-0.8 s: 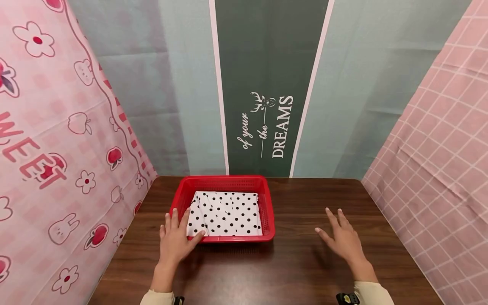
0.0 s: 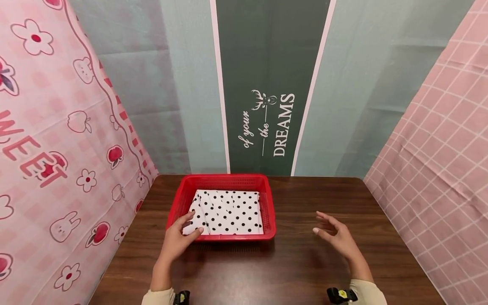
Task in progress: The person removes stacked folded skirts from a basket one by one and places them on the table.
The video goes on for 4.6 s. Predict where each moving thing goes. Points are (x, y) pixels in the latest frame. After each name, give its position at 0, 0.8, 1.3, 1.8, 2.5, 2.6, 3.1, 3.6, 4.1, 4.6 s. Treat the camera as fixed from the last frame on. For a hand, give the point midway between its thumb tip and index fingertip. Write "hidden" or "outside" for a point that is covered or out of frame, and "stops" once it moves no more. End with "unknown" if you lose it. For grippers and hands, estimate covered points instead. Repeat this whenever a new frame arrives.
left hand: (201, 223) (201, 216) (202, 209) (202, 203) (203, 198) (203, 197) (202, 198) (203, 199) (201, 208) (204, 212)
right hand: (323, 224) (310, 214) (296, 211) (288, 205) (273, 195) (271, 194) (259, 194) (256, 199) (252, 207) (250, 207)

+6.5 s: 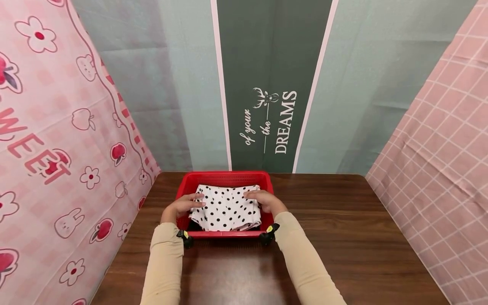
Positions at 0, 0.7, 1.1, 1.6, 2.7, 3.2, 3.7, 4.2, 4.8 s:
white polka-dot folded skirt: (226, 208) (225, 209) (227, 209) (228, 205) (234, 206) (243, 207) (253, 206) (263, 206) (276, 206)
left hand: (207, 203) (207, 202) (206, 201) (207, 201) (213, 204) (222, 204) (231, 204) (240, 203) (254, 203)
right hand: (249, 198) (249, 200) (251, 198) (251, 196) (260, 198) (270, 200) (278, 199) (287, 199) (301, 200)

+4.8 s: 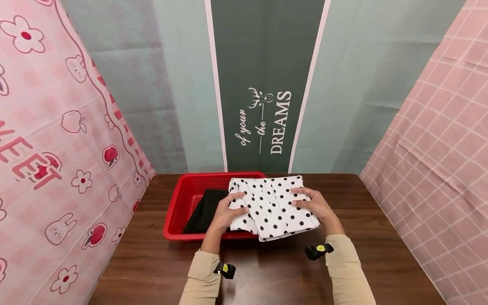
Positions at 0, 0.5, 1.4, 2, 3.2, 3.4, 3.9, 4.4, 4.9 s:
white polka-dot folded skirt: (272, 207) (285, 206) (298, 196) (308, 196) (304, 200) (305, 198) (309, 200) stops
left hand: (251, 204) (264, 202) (284, 191) (295, 191) (296, 195) (297, 195) (300, 199) (299, 196) (297, 195)
right hand: (298, 199) (310, 196) (323, 188) (331, 187) (325, 188) (327, 189) (336, 195) (341, 194) (342, 192)

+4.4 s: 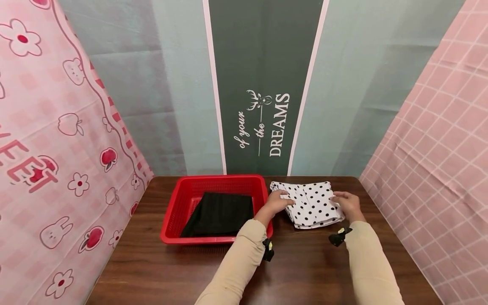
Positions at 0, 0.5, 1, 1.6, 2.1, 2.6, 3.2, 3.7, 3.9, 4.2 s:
left hand: (298, 199) (296, 198) (284, 198) (272, 201) (258, 199) (245, 197) (223, 199) (211, 199) (209, 199) (206, 201)
right hand: (341, 198) (341, 196) (331, 195) (313, 193) (297, 195) (286, 190) (257, 195) (247, 200) (245, 202) (245, 206)

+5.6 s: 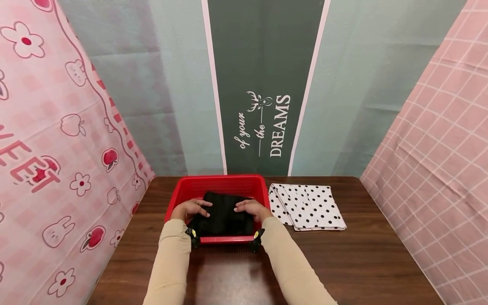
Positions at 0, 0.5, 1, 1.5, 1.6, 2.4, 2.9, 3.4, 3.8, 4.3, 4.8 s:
black folded skirt: (223, 214) (221, 211) (221, 206) (224, 201) (225, 200) (238, 206) (254, 211) (269, 218) (282, 225) (291, 232) (306, 239)
left hand: (214, 213) (211, 207) (208, 200) (206, 193) (206, 193) (218, 200) (234, 207) (249, 215) (262, 222) (271, 228) (290, 237)
right hand: (239, 210) (240, 200) (245, 192) (248, 185) (249, 185) (265, 191) (282, 198) (299, 207) (312, 215) (322, 220) (338, 226)

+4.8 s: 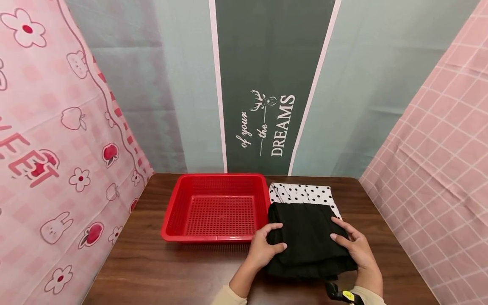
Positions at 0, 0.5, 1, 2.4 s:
black folded skirt: (308, 241) (319, 249) (319, 252) (321, 260)
left hand: (291, 238) (304, 250) (305, 255) (307, 265)
right hand: (339, 228) (351, 237) (349, 236) (351, 248)

